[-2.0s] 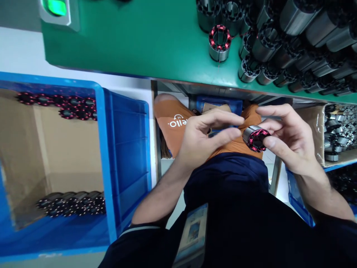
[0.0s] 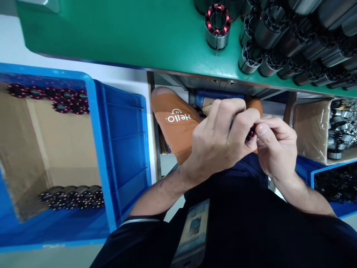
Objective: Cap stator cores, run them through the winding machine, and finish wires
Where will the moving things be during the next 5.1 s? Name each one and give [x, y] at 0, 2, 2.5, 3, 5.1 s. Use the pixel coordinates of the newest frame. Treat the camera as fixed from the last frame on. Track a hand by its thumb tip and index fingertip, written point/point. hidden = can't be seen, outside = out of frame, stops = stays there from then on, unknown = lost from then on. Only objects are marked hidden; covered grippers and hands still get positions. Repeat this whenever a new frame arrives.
red-wound stator core: [250, 134] [246, 147] [248, 147] [246, 144] [185, 23]
left hand: [256, 129]/[259, 119] [255, 149]/[260, 144] [247, 148]/[256, 140] [244, 147]/[253, 136] [253, 133]/[268, 81]
right hand: [252, 129]/[250, 125] [276, 158]/[286, 150] [267, 153]/[290, 155] unknown

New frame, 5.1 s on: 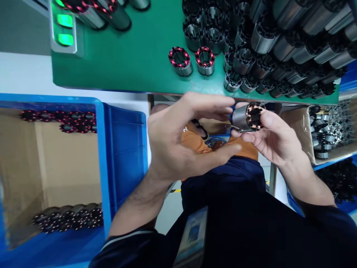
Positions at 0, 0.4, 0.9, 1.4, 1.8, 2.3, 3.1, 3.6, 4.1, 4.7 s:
copper-wound stator core: [248, 118] [262, 107] [242, 122] [238, 141] [231, 145] [218, 142] [229, 143] [232, 144] [237, 157] [239, 154]
left hand: [235, 138]/[237, 100] [228, 132]/[231, 134] [228, 125]/[226, 129] [229, 136]/[227, 139] [240, 160]/[232, 126] [232, 140]/[226, 133] [246, 148]/[234, 137] [225, 138]/[240, 146] [247, 170]/[252, 156] [244, 163]/[251, 155]
right hand: [251, 111]/[229, 109] [259, 104]/[242, 101] [241, 122]/[234, 106] [238, 147]/[236, 123] [231, 152]/[232, 120] [269, 121]/[271, 117] [230, 140]/[228, 133] [240, 154]/[241, 150] unknown

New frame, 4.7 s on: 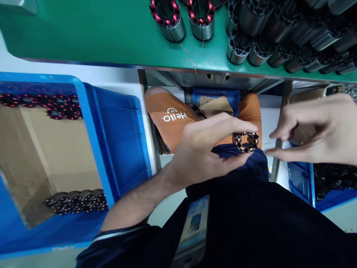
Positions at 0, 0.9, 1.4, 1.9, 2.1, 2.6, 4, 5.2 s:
copper-wound stator core: [245, 141] [254, 138] [249, 138] [141, 41] [143, 7] stops
copper-wound stator core: hidden hidden hidden hidden hidden hidden [257, 113] [249, 130]
left hand: [251, 151]/[260, 142] [249, 146]/[262, 149] [247, 145]/[251, 150] [161, 52]/[155, 50] [147, 5]/outside outside [242, 116]/[239, 123] [257, 147]/[263, 115]
right hand: [266, 156]/[282, 149] [256, 158]/[266, 158] [262, 150]/[264, 150] [270, 136]/[273, 135] [253, 151]/[250, 156] [247, 158]/[243, 159] [245, 134]/[254, 84] [242, 144]/[235, 96]

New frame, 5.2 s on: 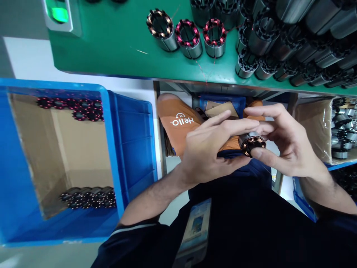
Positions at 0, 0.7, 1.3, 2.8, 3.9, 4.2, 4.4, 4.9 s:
copper-wound stator core: [253, 144] [242, 130] [239, 137] [253, 156] [247, 145] [240, 144] [245, 143] [162, 67]
left hand: [260, 158]/[267, 129] [264, 143]/[248, 118] [268, 146]/[248, 125] unknown
right hand: [246, 153]/[241, 110] [253, 139]/[255, 138] [248, 134]/[243, 126] [256, 161]/[267, 165] [251, 162]/[267, 157] [267, 160]/[274, 148] [256, 163]/[267, 159] [265, 151]/[267, 150]

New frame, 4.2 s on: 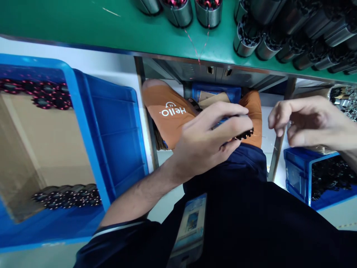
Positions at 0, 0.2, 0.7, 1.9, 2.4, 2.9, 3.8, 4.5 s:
copper-wound stator core: [242, 131] [247, 130] [142, 31] outside stops
red-wound stator core: hidden hidden hidden [266, 124] [285, 108] [278, 118] [257, 130] [251, 120]
left hand: [242, 133]/[253, 133] [245, 137]/[255, 138] [174, 57]/[147, 22] [258, 128]/[244, 108] [238, 131]/[236, 133] [247, 118]/[240, 123] [259, 150]/[266, 106] [284, 142]/[265, 106]
right hand: [268, 149]/[275, 137] [257, 153]/[267, 149] [264, 141]/[265, 141] [266, 120]/[249, 104] [277, 116]/[267, 86] [262, 134]/[273, 84] [249, 144]/[248, 100] [261, 129]/[259, 126]

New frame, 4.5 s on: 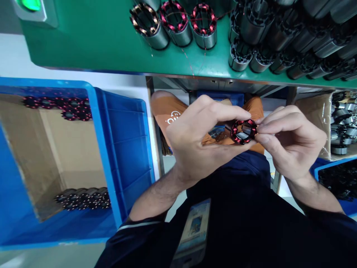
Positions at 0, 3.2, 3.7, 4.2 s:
red-wound stator core: [243, 131] [257, 145] [253, 136] [200, 86]
left hand: [274, 152]/[255, 119] [252, 149]/[258, 151] [256, 144]/[256, 142] [211, 96]/[204, 92]
right hand: [254, 139]/[253, 135] [261, 155]/[270, 156] [270, 151]/[273, 151] unknown

